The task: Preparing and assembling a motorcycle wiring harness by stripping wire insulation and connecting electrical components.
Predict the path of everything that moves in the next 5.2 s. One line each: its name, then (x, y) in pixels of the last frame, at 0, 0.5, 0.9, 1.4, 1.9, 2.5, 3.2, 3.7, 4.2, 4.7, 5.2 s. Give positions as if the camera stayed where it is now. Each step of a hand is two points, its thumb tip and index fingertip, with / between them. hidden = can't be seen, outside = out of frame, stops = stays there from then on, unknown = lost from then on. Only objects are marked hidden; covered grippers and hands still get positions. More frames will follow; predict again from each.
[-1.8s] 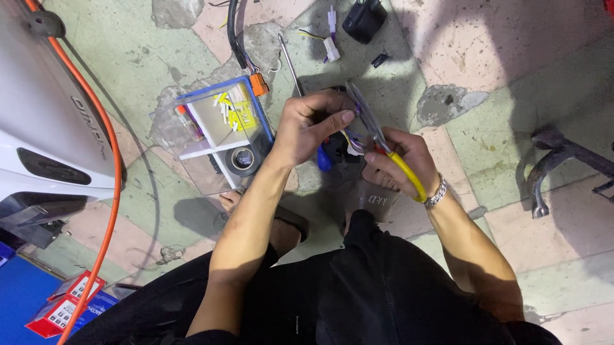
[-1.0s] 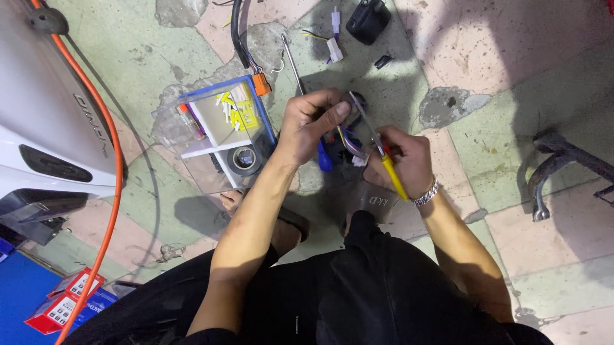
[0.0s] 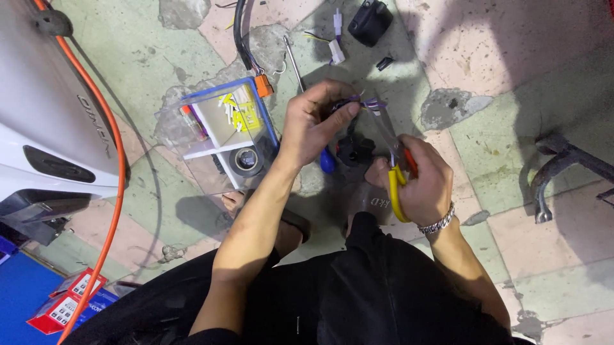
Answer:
black switch wiring harness with multicolored wires: (353, 120) (354, 118) (352, 117) (350, 117) (351, 121) (354, 125) (356, 129) (357, 129) (359, 126) (354, 135) (353, 130)
left hand: (356, 111)/(354, 97) (355, 105)/(356, 97) (356, 108)/(357, 99) (358, 106)/(358, 98) (359, 106)/(359, 99) (359, 108)/(358, 101) (359, 108)/(358, 107) (355, 111)/(355, 111) (353, 103)/(358, 110) stops
right hand: (380, 159)/(401, 137) (375, 156)/(396, 137) (376, 155)/(395, 139) (381, 154)/(394, 138) (373, 153)/(397, 134) (379, 146)/(398, 130) (373, 148)/(399, 128) (371, 163)/(377, 157) (379, 160)/(393, 137) (377, 152)/(395, 137) (368, 162)/(368, 158)

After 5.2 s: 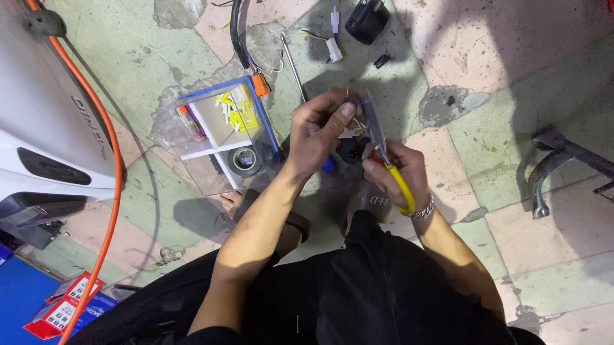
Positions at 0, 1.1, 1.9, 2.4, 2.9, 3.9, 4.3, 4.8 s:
scissors with yellow and red handles: (380, 149) (398, 120) (416, 107) (394, 101) (417, 101) (383, 132) stops
black switch wiring harness with multicolored wires: (353, 129) (350, 124) (343, 143) stops
small white connector with yellow and black wires: (332, 48) (332, 48) (332, 48) (324, 97) (354, 105) (322, 111) stops
left hand: (350, 107)/(358, 110) (345, 101)/(347, 97) (308, 29)/(307, 19) (340, 101)/(337, 100) (372, 108)/(360, 91) (351, 108)/(348, 101) (351, 108)/(347, 104) (354, 109)/(348, 108)
right hand: (366, 161)/(366, 157) (375, 135)/(383, 116) (396, 123)/(408, 104) (354, 120)/(377, 93) (371, 116)/(395, 99) (366, 139)/(388, 120) (366, 138)/(387, 121) (369, 134)/(388, 123)

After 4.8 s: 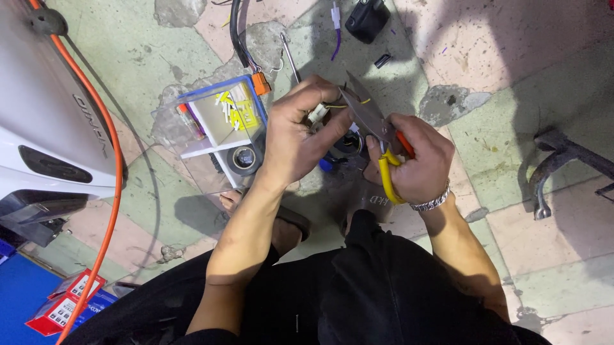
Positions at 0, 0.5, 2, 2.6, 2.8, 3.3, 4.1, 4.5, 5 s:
scissors with yellow and red handles: (385, 131) (387, 131) (399, 123) (377, 140) (372, 138) (368, 130) (373, 128) (382, 126) (390, 126)
small white connector with yellow and black wires: (319, 113) (320, 115) (331, 99) (321, 103) (320, 104) (317, 110) (335, 99) (333, 109) (324, 117)
left hand: (354, 108)/(348, 107) (357, 111)/(347, 114) (353, 94)/(358, 88) (351, 100)/(340, 85) (347, 98)/(341, 91) (347, 101)/(342, 93) (355, 104)/(353, 96) (358, 109)/(355, 97) (357, 117)/(355, 114)
right hand: (370, 133)/(389, 122) (372, 131)/(389, 119) (384, 142)/(381, 126) (358, 162)/(360, 138) (354, 157)/(356, 136) (353, 146)/(352, 130) (357, 132)/(372, 116) (366, 123)/(381, 114) (372, 127)/(391, 112)

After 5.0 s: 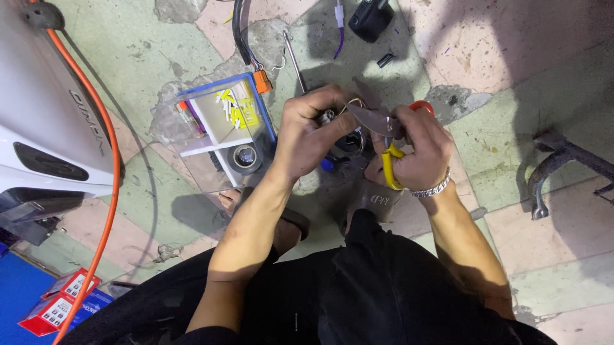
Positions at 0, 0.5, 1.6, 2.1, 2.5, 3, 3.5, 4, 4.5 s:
scissors with yellow and red handles: (390, 127) (395, 132) (437, 95) stops
small white connector with yellow and black wires: (329, 115) (329, 118) (344, 130) (359, 160) (379, 172) (357, 181) (327, 154) (278, 178) (285, 173)
left hand: (362, 116)/(359, 112) (364, 123)/(360, 126) (355, 115)/(355, 99) (350, 137)/(352, 135) (333, 111)/(335, 113) (341, 168)/(338, 169) (281, 140)/(273, 136) (224, 171)/(223, 171) (234, 164)/(237, 166)
right hand: (374, 127)/(393, 112) (374, 136)/(392, 117) (376, 135)/(391, 97) (364, 143)/(370, 148) (386, 155)/(392, 168) (366, 166)/(363, 167) (333, 142)/(328, 136) (276, 166)/(279, 164) (286, 157)/(285, 153)

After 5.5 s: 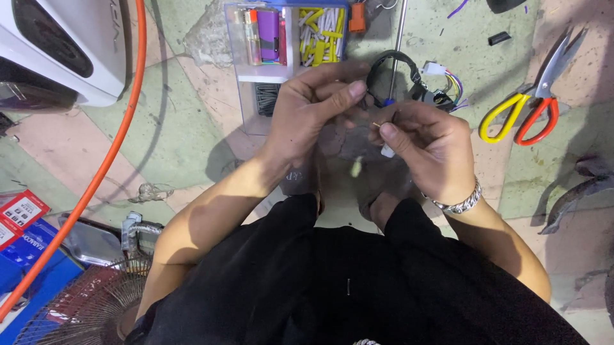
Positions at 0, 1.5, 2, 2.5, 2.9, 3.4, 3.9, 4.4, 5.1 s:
black switch wiring harness with multicolored wires: (419, 86) (448, 114) (434, 103) (432, 104) (441, 105) stops
small white connector with yellow and black wires: (388, 148) (460, 158) (442, 133) (462, 119) stops
left hand: (358, 93)/(364, 71) (475, 110)/(469, 105) (447, 103)/(447, 95) (416, 83)/(420, 78) (424, 106)/(432, 97) (394, 73)/(405, 74) (410, 79)/(412, 65) (409, 80)/(411, 67) (420, 91)/(420, 66)
right hand: (384, 132)/(382, 119) (467, 139)/(465, 125) (441, 108)/(443, 97) (426, 105)/(433, 104) (425, 107)/(430, 110) (428, 113)/(437, 108) stops

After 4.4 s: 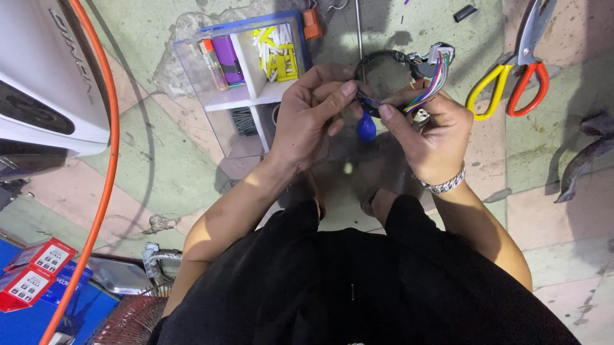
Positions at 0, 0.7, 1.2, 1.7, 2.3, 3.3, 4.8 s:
black switch wiring harness with multicolored wires: (403, 102) (403, 100) (397, 99) (394, 100) (390, 98) (391, 99) (407, 66)
small white connector with yellow and black wires: (420, 115) (419, 116) (411, 117) (405, 117) (399, 122) (402, 120) (434, 116)
left hand: (347, 90)/(350, 74) (361, 99)/(356, 74) (374, 109)/(363, 73) (381, 113)/(375, 94) (378, 110)/(380, 92) (373, 120)/(373, 111) (403, 98)/(406, 87)
right hand: (386, 113)/(390, 105) (384, 115)/(389, 105) (383, 131)/(386, 109) (382, 127)/(377, 102) (375, 133)/(369, 112) (373, 134)/(375, 114) (446, 77)/(443, 78)

